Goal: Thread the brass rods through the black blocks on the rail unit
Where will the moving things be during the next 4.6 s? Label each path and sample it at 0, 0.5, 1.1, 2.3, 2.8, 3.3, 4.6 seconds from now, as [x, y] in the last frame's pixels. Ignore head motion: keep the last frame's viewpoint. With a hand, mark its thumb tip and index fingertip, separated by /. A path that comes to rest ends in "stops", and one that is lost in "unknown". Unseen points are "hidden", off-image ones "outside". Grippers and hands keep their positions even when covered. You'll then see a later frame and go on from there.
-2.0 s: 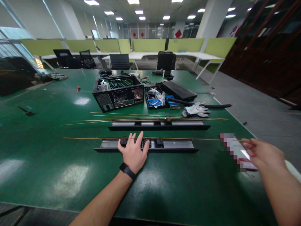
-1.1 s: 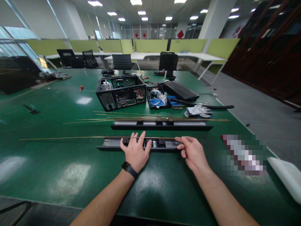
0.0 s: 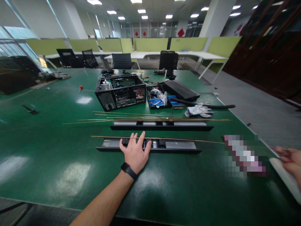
long thin brass rod: hidden hidden [116, 138] hidden hidden hidden [101, 138]

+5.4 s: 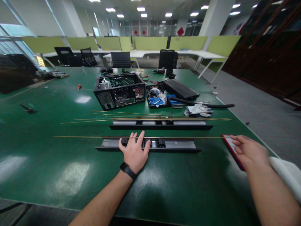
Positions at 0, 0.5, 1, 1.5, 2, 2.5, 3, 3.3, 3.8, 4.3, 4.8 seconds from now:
long thin brass rod: [145, 137] [171, 139] [136, 138] [106, 137] [102, 137] [102, 137] [107, 137] [109, 137] [113, 137] [115, 137] [123, 137]
right hand: [234, 137]/[238, 137] [266, 142]/[273, 141] [223, 137]/[226, 137] [184, 136]/[186, 138] [182, 136]/[184, 136] [177, 138]/[173, 136] [176, 139]/[173, 136] [177, 138]/[174, 136] [184, 138]/[187, 136] [170, 136]/[170, 138] [182, 137]/[181, 137]

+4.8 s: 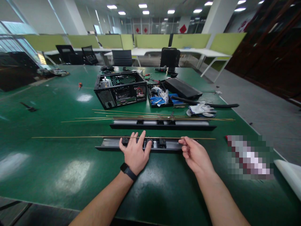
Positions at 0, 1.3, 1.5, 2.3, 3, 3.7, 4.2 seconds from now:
long thin brass rod: [124, 137] [132, 137] [137, 137] [146, 138] [155, 138] [165, 139] [174, 140]
right hand: [184, 138]/[183, 138] [180, 137]/[182, 139] [186, 138]/[187, 139] [185, 136]/[188, 139] [189, 139]/[189, 139] [191, 137]/[190, 138] [201, 139]/[202, 140]

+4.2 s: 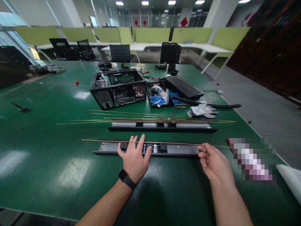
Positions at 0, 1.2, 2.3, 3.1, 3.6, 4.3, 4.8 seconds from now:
long thin brass rod: [175, 144] [155, 143] [140, 142] [169, 142] [169, 142] [139, 142] [156, 142]
right hand: [203, 144]/[204, 145] [177, 141]/[178, 144] [179, 142]/[179, 144] [213, 146]/[213, 146] [212, 143]/[211, 145] [175, 141]/[174, 143] [194, 143]/[194, 144]

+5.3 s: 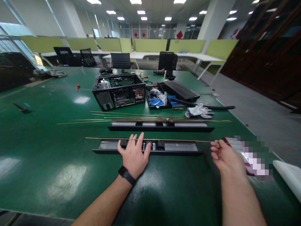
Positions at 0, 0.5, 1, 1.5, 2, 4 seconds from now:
long thin brass rod: [158, 140] [161, 140] [138, 140] [149, 140] [171, 140] [172, 140]

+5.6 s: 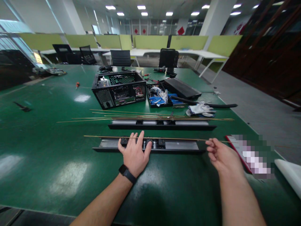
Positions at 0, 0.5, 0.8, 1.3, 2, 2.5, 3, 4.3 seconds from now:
long thin brass rod: hidden [152, 138] [146, 138] [159, 138] [170, 139] [147, 138] [156, 138] [146, 138]

